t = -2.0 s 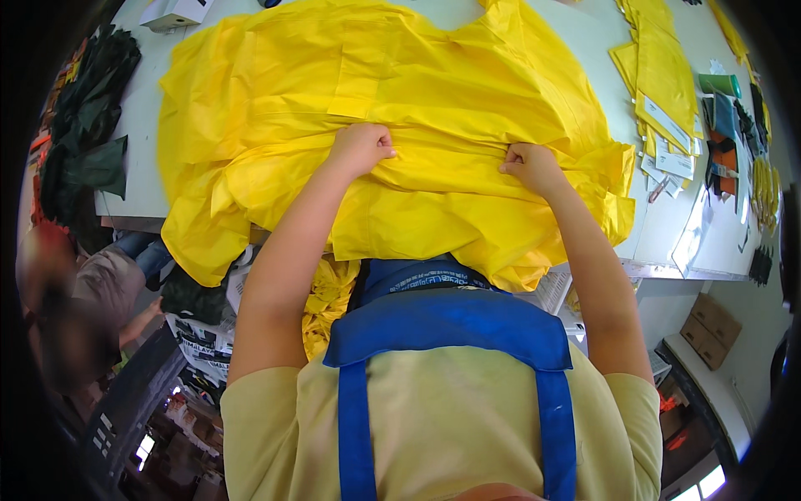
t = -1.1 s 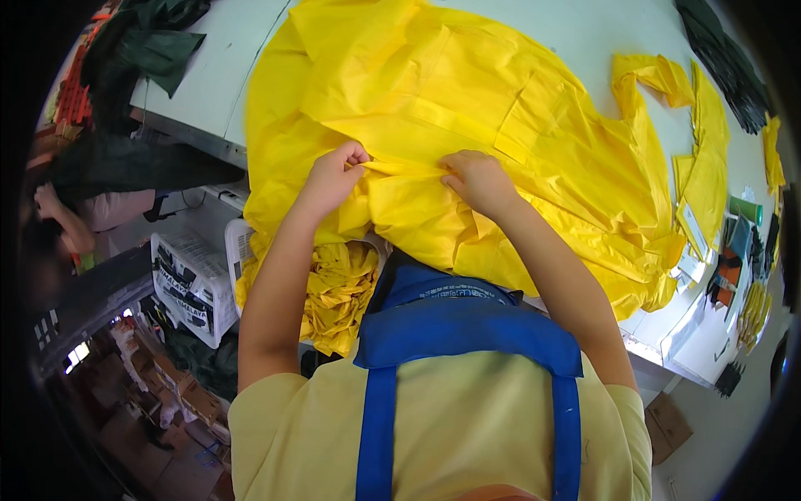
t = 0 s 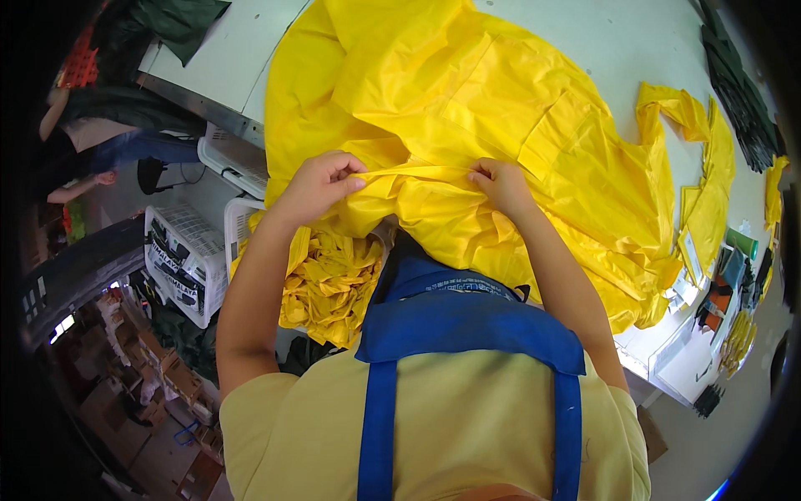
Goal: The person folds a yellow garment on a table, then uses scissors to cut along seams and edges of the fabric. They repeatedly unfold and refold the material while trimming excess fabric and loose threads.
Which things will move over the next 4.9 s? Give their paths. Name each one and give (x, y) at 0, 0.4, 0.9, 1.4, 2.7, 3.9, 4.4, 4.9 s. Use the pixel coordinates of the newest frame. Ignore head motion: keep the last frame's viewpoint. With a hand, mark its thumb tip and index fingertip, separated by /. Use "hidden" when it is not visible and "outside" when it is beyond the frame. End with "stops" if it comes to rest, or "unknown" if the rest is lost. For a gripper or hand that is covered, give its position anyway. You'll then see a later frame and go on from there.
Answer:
yellow raincoat: (457, 150) (453, 145) (444, 139) (424, 142) (480, 147) (549, 78) (628, 200) (546, 135)
left hand: (360, 184)/(357, 180) (376, 139)/(373, 135) (369, 136)/(375, 114) (376, 144)/(377, 138) (357, 172)/(351, 155) (166, 1)/outside unknown
right hand: (470, 179)/(474, 176) (468, 173)/(480, 171) (406, 147)/(407, 141) (398, 170)/(398, 160) (602, 127)/(616, 118) (763, 336)/(764, 317) unknown

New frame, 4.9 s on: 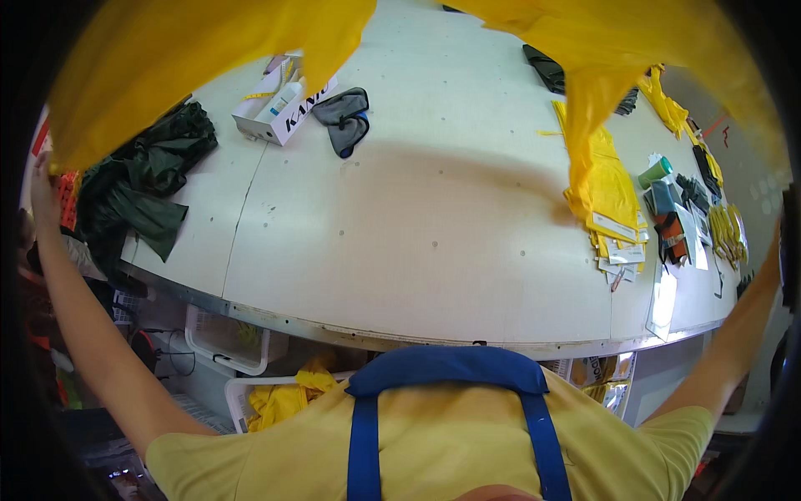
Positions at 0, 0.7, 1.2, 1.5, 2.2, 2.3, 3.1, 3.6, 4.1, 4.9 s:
yellow raincoat: (423, 239) (421, 239) (444, 249) (459, 234) (470, 249) (454, 255) (437, 246) (429, 244) (431, 244) (419, 256)

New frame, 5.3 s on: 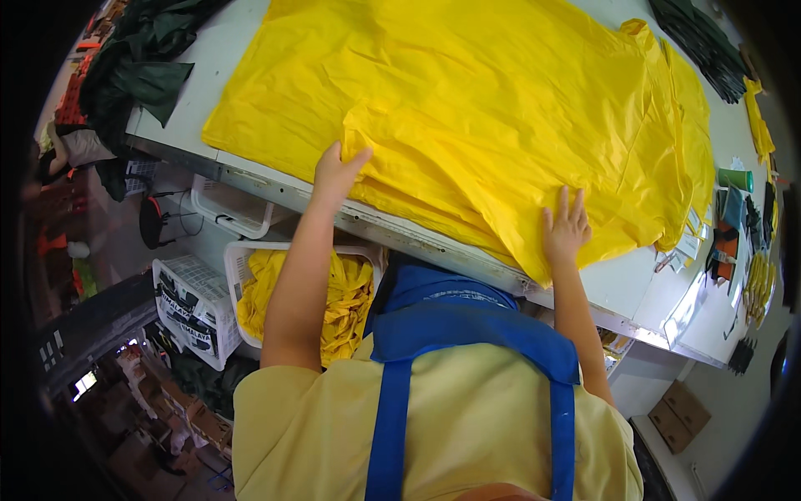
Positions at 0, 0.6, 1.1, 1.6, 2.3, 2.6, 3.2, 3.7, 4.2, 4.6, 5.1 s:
yellow raincoat: (463, 125) (455, 127) (462, 129) (450, 127) (439, 116) (466, 121) (421, 103) (390, 95) (391, 84) (383, 88) (390, 87)
left hand: (353, 148)/(348, 147) (345, 124)/(345, 121) (350, 111)/(342, 89) (258, 144)/(240, 155) (220, 93)/(212, 84) (369, 95)/(361, 69) (235, 133)/(221, 132) (263, 119)/(282, 104) (253, 84)/(257, 73) (210, 135)/(219, 118) (231, 137)/(237, 128)

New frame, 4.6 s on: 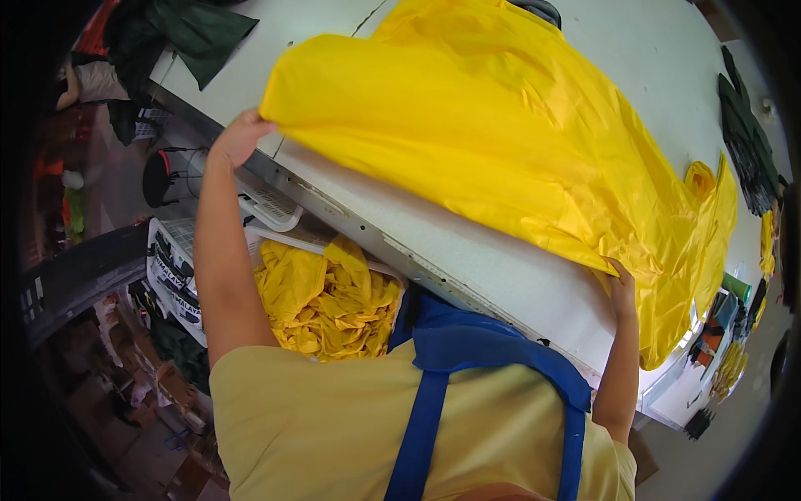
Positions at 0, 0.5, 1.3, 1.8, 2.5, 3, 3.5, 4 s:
yellow raincoat: (513, 157) (514, 152) (496, 190) (527, 189) (571, 183) (557, 164) (498, 191) (502, 194)
gray and blue cloth: (539, 10) (539, 10) (539, 10) (539, 10) (539, 10) (539, 10) (549, 11) outside
left hand: (277, 126)/(290, 104) (298, 130)/(305, 120) (272, 167)/(270, 160) (404, 22)/(396, 20) outside outside outside outside
right hand: (607, 272)/(605, 259) (615, 274)/(613, 259) (560, 332)/(552, 305) (559, 329)/(566, 308) (719, 257)/(717, 251) (726, 274)/(727, 279) (708, 263)/(706, 259) (703, 263)/(701, 260)

